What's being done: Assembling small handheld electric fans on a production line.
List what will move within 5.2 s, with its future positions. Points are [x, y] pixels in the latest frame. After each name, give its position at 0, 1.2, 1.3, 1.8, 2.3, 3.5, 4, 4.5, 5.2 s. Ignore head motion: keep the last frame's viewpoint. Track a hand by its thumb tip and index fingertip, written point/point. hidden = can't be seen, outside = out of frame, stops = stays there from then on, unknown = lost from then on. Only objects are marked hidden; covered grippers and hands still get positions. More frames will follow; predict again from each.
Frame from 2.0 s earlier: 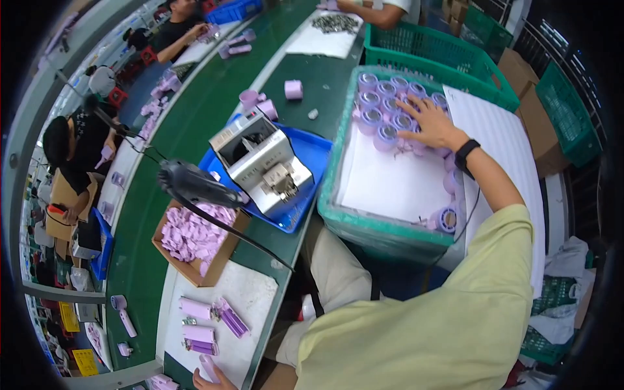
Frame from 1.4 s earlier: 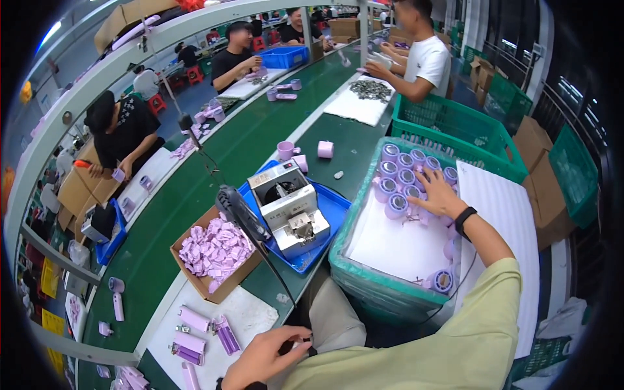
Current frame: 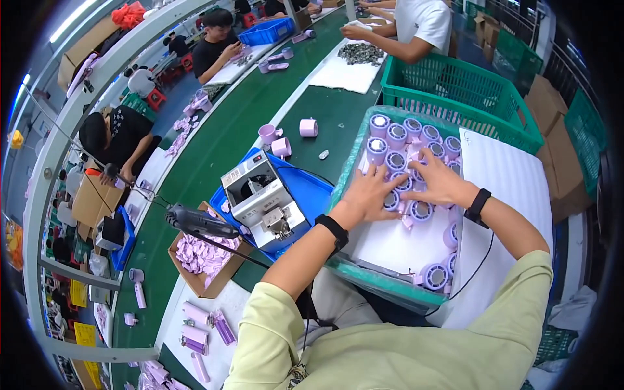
bunch of three purple fan heads: [391, 191] [397, 258] [366, 315] [160, 327] [169, 334] [176, 335] [171, 343] stops
bunch of four purple fan heads: [423, 188] [423, 188] [423, 188] [423, 188] [423, 188] [435, 181] [424, 208] [411, 211] [398, 232]
left hand: [398, 219]/[402, 175] [400, 285]/[401, 245] [373, 335]/[367, 295] [177, 333]/[153, 322] [183, 337]/[162, 330] [191, 339]/[172, 332] [190, 344]/[168, 333] [214, 323]/[201, 310] [217, 327]/[201, 314]
right hand: [408, 202]/[413, 166] [418, 199]/[419, 183] [419, 191]/[422, 177] [417, 192]/[416, 175] [428, 190]/[424, 166] [426, 174]/[431, 155] [416, 184]/[418, 163] [408, 174]/[409, 160] [426, 210]/[421, 163]

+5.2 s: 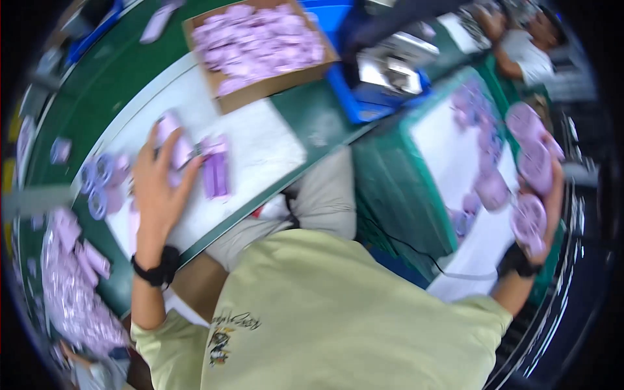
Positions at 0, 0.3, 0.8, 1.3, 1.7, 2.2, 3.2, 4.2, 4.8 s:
bunch of four purple fan heads: [527, 171] [529, 208] [397, 164] [165, 48] [171, 51] [162, 121] [156, 117] stops
pink fan handle with circuit board: [174, 136] [181, 138] [184, 146] [186, 167] stops
pink fan handle with circuit board: hidden hidden [165, 178] [172, 192] [178, 203] stops
open fan handle with purple batteries: [143, 190] [143, 190] [147, 191] [159, 208] [161, 218] stops
left hand: [196, 162]/[178, 134] [210, 166]/[189, 136] [207, 147]/[178, 122] [208, 169]/[180, 147] [116, 141]/[106, 123] [131, 128]/[121, 108] [157, 144]/[135, 119] [137, 127]/[123, 110] [170, 134]/[152, 114]
right hand: [540, 173]/[547, 148] [477, 96]/[468, 68] [376, 20]/[339, 10] [131, 22]/[140, 30] [132, 48]/[142, 38] [162, 145]/[147, 128] [178, 75]/[162, 53] [173, 74]/[151, 63] [173, 108]/[166, 91]

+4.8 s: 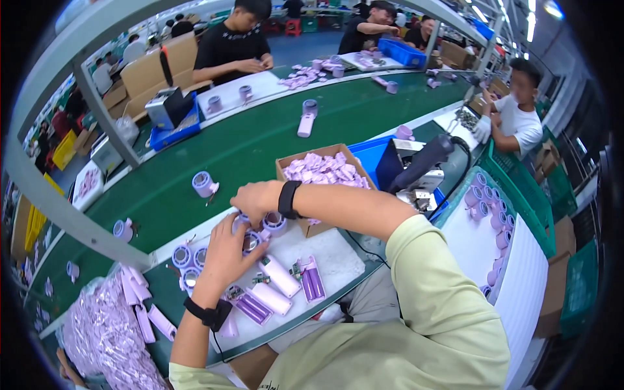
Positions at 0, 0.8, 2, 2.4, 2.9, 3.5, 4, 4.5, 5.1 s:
pair of purple fan heads: hidden [476, 209] [476, 209] [476, 209] [465, 238] [460, 246] [439, 245] [148, 271] [158, 280]
purple fan head: hidden hidden [472, 180] [475, 187] [475, 209] [468, 210] [463, 211] [470, 239] [313, 248]
purple fan head: hidden hidden hidden [464, 194] [465, 211] [461, 222] [468, 237] [481, 263] [336, 250]
left hand: [262, 247]/[245, 229] [257, 252]/[245, 227] [367, 299]/[364, 278] [432, 270]/[430, 253] [468, 254]/[470, 237] [461, 262]/[466, 240] [442, 276]/[443, 240] [163, 284]/[140, 274] [163, 284]/[142, 276]
right hand: [257, 227]/[250, 211] [369, 309]/[341, 275] [457, 187]/[465, 174] [459, 196]/[464, 186] [462, 213]/[463, 205] [462, 224]/[467, 201] [460, 222]/[470, 200] [461, 253]/[469, 211] [318, 262]/[314, 228]

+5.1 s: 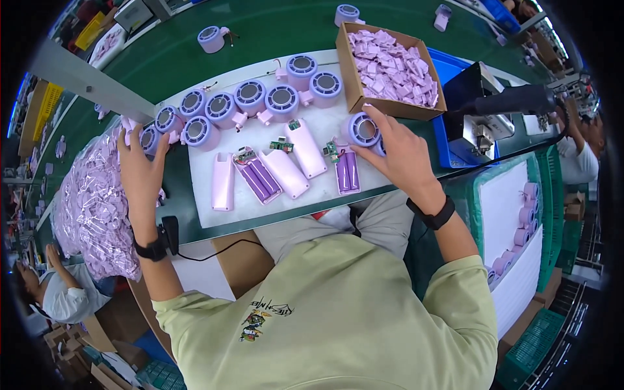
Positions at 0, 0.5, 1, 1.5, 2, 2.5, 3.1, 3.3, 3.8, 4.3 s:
purple fan head: [362, 130] [386, 138] [366, 129] stops
purple fan head: [384, 144] [404, 154] [398, 144] [398, 144] [398, 144] [403, 149] [374, 172] [347, 157] [332, 164] [326, 151]
open fan handle with purple batteries: [346, 170] [341, 155] [349, 189] [367, 196] [356, 196] [352, 201] [351, 222] [339, 219] [336, 225] [340, 208]
left hand: [164, 135]/[142, 125] [364, 173]/[349, 155] [346, 202]/[326, 167] [365, 212]/[359, 183] [366, 198]/[369, 187] [358, 198]/[367, 187] [363, 225]/[384, 215] [354, 221]/[372, 209] [334, 204]/[360, 203] [345, 202]/[361, 169]
right hand: [358, 149]/[369, 108] [378, 156]/[389, 118] [382, 152]/[398, 111] [363, 204]/[368, 174] [369, 223]/[369, 213] [400, 167]/[409, 138] [404, 183]/[371, 157] [385, 196]/[354, 175] [357, 211]/[342, 204] [400, 76]/[406, 67]

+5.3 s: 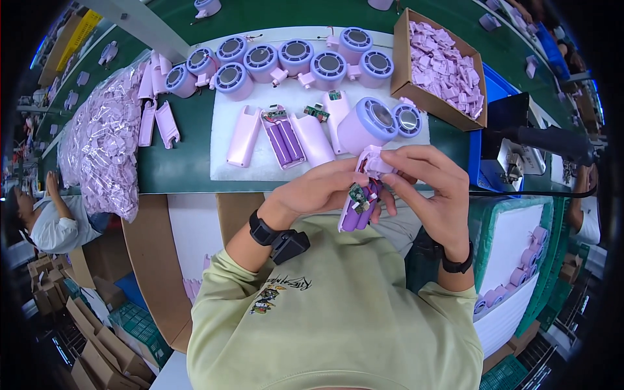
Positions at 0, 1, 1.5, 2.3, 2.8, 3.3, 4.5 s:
purple fan head: [369, 124] [372, 129] [380, 141] [354, 141] [359, 117] [381, 100] [439, 146]
open fan handle with purple batteries: [360, 200] [361, 204] [359, 210] [369, 206] [380, 193] [395, 188] [427, 212]
small pink plastic hinge cover: [375, 162] [373, 172] [372, 184] [378, 180] [392, 156] [398, 145] [442, 187]
black electric screwdriver: [551, 141] [551, 141] [551, 141] [551, 141] [551, 141] [560, 165] [541, 254]
left hand: [368, 175]/[397, 177] [369, 194]/[393, 185] [364, 206]/[393, 183] [378, 178]/[393, 154] [391, 152]/[403, 151] [395, 127]/[419, 138] [448, 171]/[454, 183]
right hand: [391, 185]/[387, 156] [391, 192]/[391, 170] [395, 201]/[393, 182] [376, 188]/[358, 187] [391, 173]/[372, 173] [554, 140]/[562, 140] [557, 266]/[566, 248]

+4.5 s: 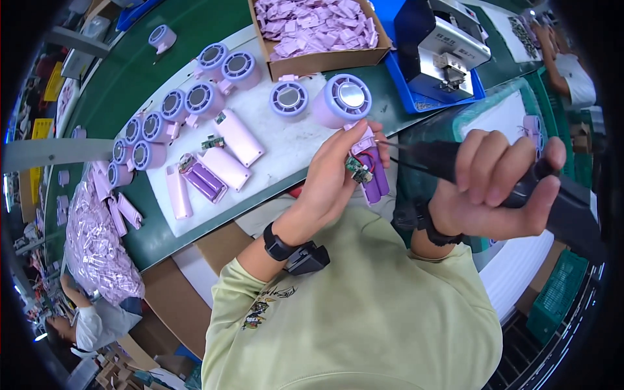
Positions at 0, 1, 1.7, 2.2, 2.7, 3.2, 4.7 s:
purple fan head: [343, 100] [341, 97] [142, 39] [137, 24] stops
open fan handle with purple batteries: [371, 172] [368, 174] [150, 76] [139, 45] stops
black electric screwdriver: [502, 180] [474, 179] [537, 86] outside stops
purple fan head: [162, 38] [162, 38] [162, 38] [162, 38] [162, 38] [162, 38] [169, 16]
left hand: [357, 123]/[379, 128] [355, 122]/[376, 125] [148, 48]/[158, 52] [105, 62]/[120, 53] [180, 238]/[174, 236] [178, 225]/[171, 224] [185, 209]/[176, 210]
right hand: [552, 172]/[554, 142] [530, 178]/[506, 152] [496, 84]/[495, 64] [220, 39]/outside outside outside [240, 1]/outside

